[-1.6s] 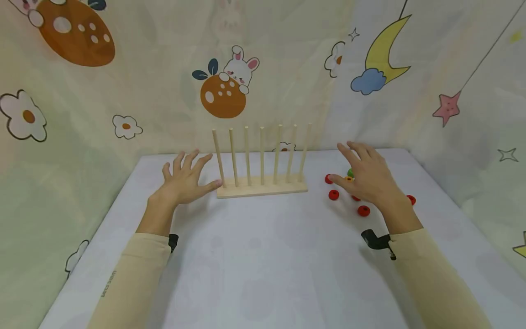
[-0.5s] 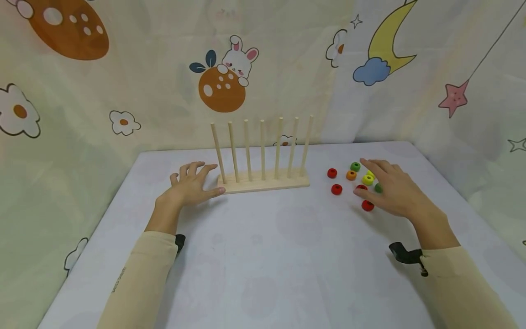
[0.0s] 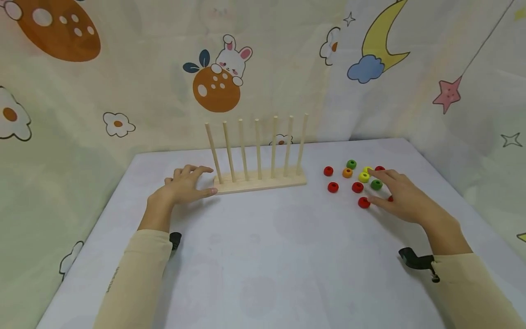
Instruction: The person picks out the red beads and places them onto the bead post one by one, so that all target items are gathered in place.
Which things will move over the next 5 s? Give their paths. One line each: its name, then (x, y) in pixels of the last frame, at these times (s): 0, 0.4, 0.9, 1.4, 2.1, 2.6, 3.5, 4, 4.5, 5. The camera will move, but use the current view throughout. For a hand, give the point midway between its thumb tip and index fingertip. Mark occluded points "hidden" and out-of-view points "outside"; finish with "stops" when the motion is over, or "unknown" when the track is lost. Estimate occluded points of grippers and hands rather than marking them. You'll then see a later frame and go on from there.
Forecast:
red bead: (390, 198) (390, 198) (390, 198) (390, 198) (391, 200) (387, 191) (351, 172) (341, 165) (320, 159) (305, 151)
right hand: (372, 188) (380, 195) (388, 199) (389, 207) (395, 204) (381, 196) (350, 176) (339, 166) (318, 161) (302, 154)

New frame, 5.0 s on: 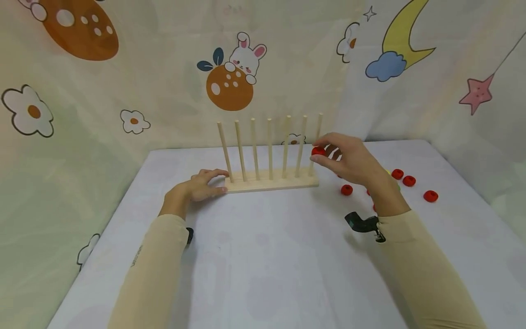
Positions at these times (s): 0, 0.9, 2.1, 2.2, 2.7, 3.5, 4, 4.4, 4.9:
red bead: (318, 153) (284, 140) (244, 131) (240, 129) (227, 122) (229, 159) (231, 180) stops
right hand: (315, 155) (280, 144) (238, 133) (235, 130) (220, 122) (214, 119) (222, 121) (236, 126) (258, 135)

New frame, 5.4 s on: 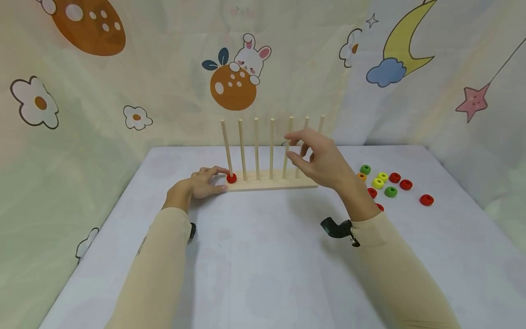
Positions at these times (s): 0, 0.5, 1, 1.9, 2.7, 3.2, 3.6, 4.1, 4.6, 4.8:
right hand: (288, 147) (303, 150) (328, 161) (360, 178) (376, 191) (378, 197) (377, 203) (374, 209) stops

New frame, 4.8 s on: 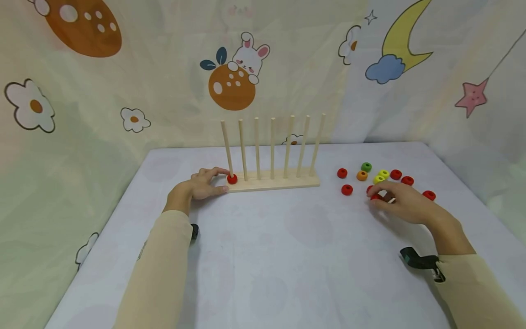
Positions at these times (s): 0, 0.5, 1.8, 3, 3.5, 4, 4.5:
red bead: (376, 198) (370, 194) (324, 168) (288, 154) (268, 146) (255, 138) (242, 130)
right hand: (374, 203) (368, 200) (321, 171) (284, 156) (264, 148) (253, 141) (239, 132)

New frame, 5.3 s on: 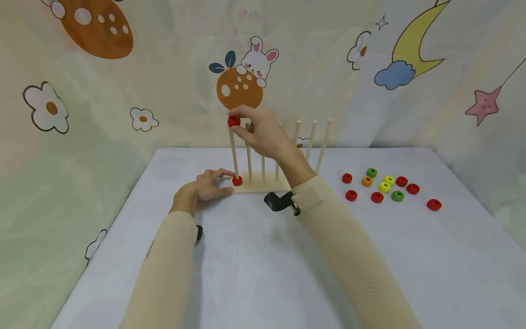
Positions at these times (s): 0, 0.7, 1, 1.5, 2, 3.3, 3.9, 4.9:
red bead: (234, 121) (237, 177) stops
right hand: (231, 122) (227, 126) (238, 130) (279, 153) (294, 164) (337, 164) (358, 169) (381, 181)

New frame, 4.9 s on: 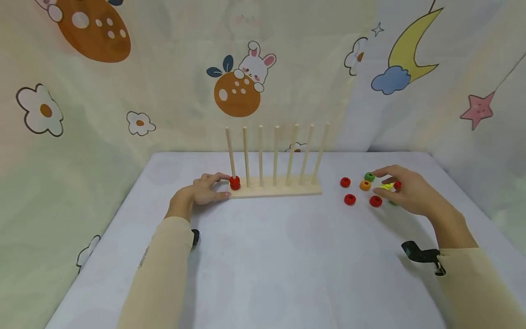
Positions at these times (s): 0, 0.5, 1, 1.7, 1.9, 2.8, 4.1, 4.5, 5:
red bead: (376, 201) (376, 201) (376, 201) (377, 201) (378, 198) (365, 184) (333, 174) (321, 169) (309, 165)
right hand: (378, 185) (378, 197) (381, 205) (377, 204) (376, 198) (364, 188) (329, 177) (316, 173) (305, 168)

